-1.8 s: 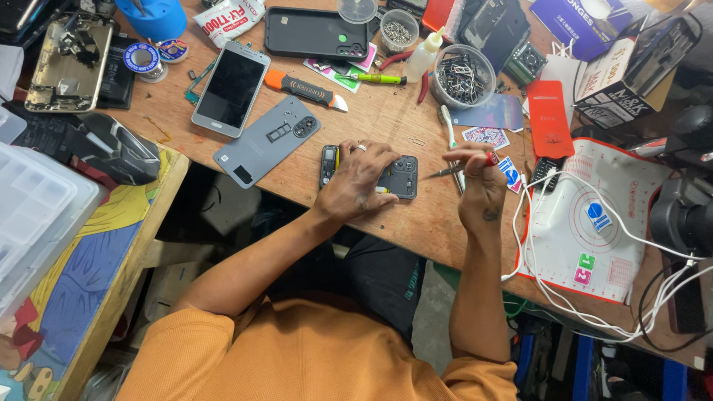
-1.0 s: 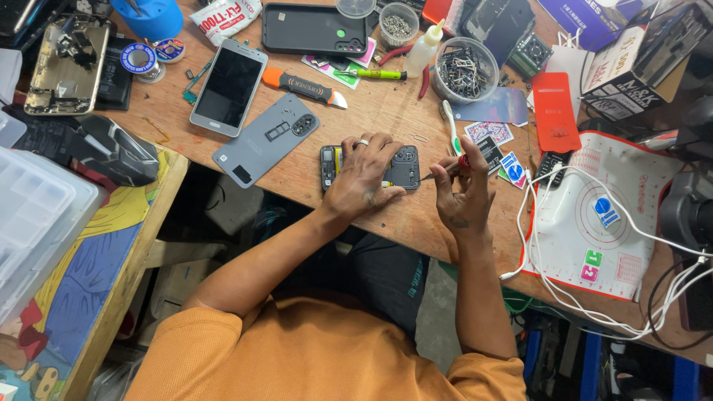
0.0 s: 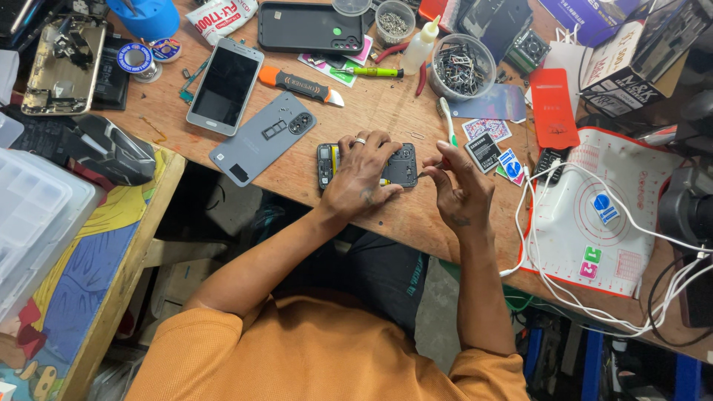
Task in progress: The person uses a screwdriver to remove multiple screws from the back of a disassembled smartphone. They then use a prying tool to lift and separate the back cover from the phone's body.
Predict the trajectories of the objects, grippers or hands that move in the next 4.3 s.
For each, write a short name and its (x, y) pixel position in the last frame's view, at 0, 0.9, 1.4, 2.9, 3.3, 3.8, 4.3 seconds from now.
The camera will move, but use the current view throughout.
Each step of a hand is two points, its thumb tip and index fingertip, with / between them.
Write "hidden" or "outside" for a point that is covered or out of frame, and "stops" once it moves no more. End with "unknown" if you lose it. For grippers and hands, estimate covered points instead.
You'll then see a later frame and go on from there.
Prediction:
left hand: (400, 195)/(399, 145) (413, 198)/(412, 176) (414, 193)/(413, 176) (414, 192)/(413, 174) (416, 189)/(412, 176) (414, 178)/(411, 173) (408, 180)/(414, 174)
right hand: (429, 168)/(441, 142) (425, 169)/(441, 152) (434, 164)/(444, 144) (427, 167)/(445, 144) (441, 162)/(460, 139) (450, 161)/(472, 139) (452, 161)/(473, 140)

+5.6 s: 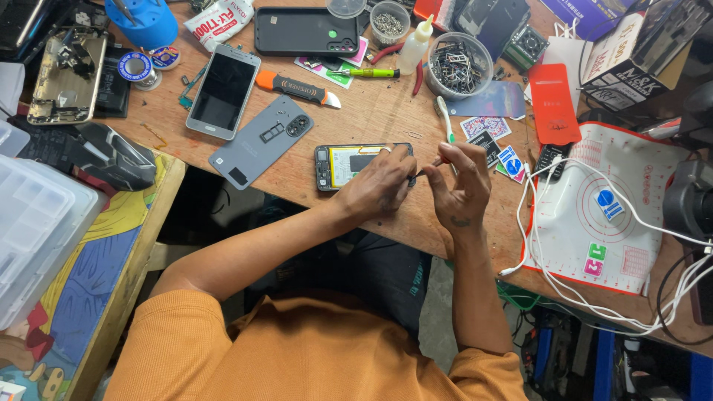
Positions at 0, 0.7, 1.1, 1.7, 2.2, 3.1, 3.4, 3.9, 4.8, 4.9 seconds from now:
red-handled precision screwdriver: (439, 163) (442, 162) (444, 162) (444, 162) (445, 163) (440, 161) (432, 164) (427, 167) (424, 169) (422, 169)
left hand: (406, 184)/(409, 171) (411, 180)/(407, 176) (405, 179)/(409, 172) (404, 184)/(404, 177) (316, 123)/(309, 116) (337, 141)/(337, 136) (400, 191)/(402, 170) (401, 191)/(402, 178) stops
right hand: (425, 170)/(443, 146) (439, 161)/(459, 136) (441, 160)/(461, 136) (441, 160)/(461, 136) (444, 160)/(464, 136) (438, 160)/(459, 135) (430, 162)/(448, 138) (424, 167)/(441, 142) (412, 171)/(425, 151) (420, 164)/(428, 145)

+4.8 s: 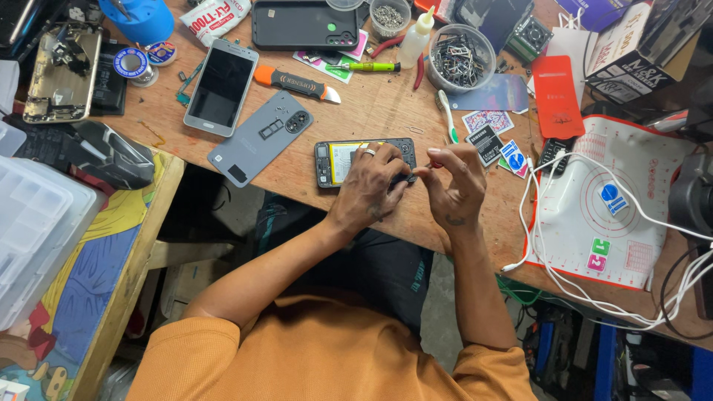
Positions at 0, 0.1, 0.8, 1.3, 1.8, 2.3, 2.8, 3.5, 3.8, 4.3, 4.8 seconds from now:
right hand: (418, 169)/(432, 149) (426, 161)/(435, 142) (420, 168)/(435, 148) (429, 164)/(440, 143) (427, 169)/(441, 144) (420, 170)/(436, 148) (428, 166)/(444, 142) (437, 159)/(454, 138) stops

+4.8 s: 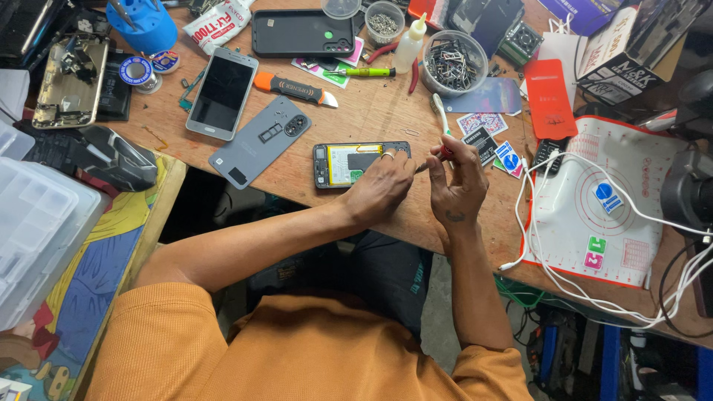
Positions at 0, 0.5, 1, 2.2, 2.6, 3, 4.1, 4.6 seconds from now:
red-handled precision screwdriver: (435, 160) (432, 162) (433, 162) (435, 161) (429, 161) (414, 166) (408, 166) (409, 161)
left hand: (398, 182)/(405, 173) (403, 186)/(404, 176) (396, 174)/(394, 173) (276, 111)/(269, 106) (379, 190)/(375, 155) (383, 191)/(385, 156) (386, 196)/(389, 168) (389, 192)/(390, 165)
right hand: (429, 158)/(444, 137) (428, 158)/(443, 137) (429, 157)/(445, 136) (429, 159)/(444, 138) (419, 161)/(436, 137) (402, 172)/(423, 146) (396, 171)/(404, 151) (403, 168)/(414, 141)

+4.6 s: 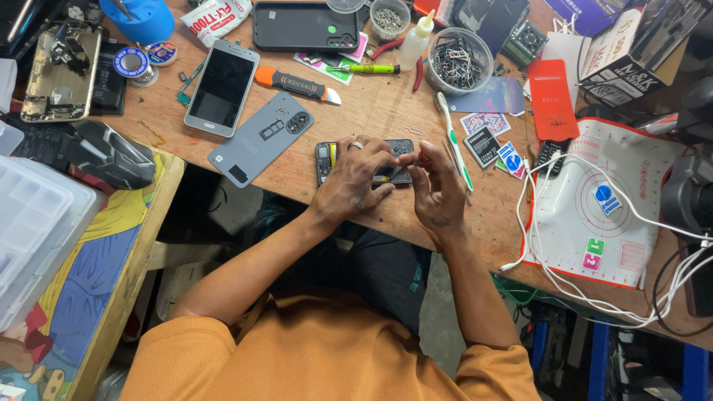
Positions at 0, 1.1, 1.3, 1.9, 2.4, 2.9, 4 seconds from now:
left hand: (393, 192)/(395, 165) (393, 193)/(390, 174) (392, 192)/(389, 174) (392, 194)/(390, 174) (392, 194)/(390, 174) (390, 186)/(388, 177) (385, 178)/(392, 167)
right hand: (409, 169)/(421, 141) (403, 170)/(416, 146) (406, 172)/(419, 143) (402, 173)/(420, 145) (404, 172)/(425, 138) (416, 166)/(443, 134) (413, 166)/(436, 133)

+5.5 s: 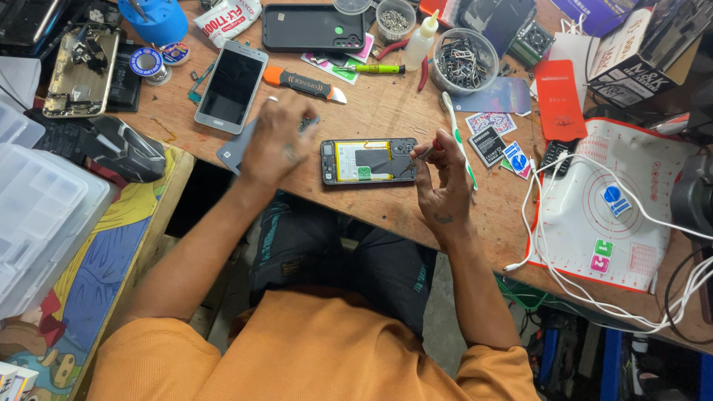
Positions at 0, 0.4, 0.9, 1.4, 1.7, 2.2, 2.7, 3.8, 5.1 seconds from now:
red-handled precision screwdriver: (427, 151) (434, 151) (427, 151) (415, 185) (390, 200) (452, 138) (438, 145) (430, 151) (429, 152)
opened smartphone with exposed battery: (369, 162) (371, 159) (379, 166) (382, 164) (370, 161) (364, 158) (361, 157) (360, 157) (354, 151)
left hand: (315, 126)/(310, 119) (375, 198)/(367, 142) (374, 193)/(384, 146) (361, 171)/(354, 129) (383, 170)/(354, 120) (385, 189)/(380, 123) (398, 175)/(392, 131) (394, 175)/(394, 132) (386, 179)/(391, 136)
right hand: (415, 163)/(437, 131) (421, 161)/(454, 129) (411, 155)/(423, 152) (399, 196)/(416, 190) (389, 211)/(392, 205) (443, 137)/(451, 123) (426, 144)/(449, 113) (416, 151)/(434, 125) (413, 156)/(426, 132)

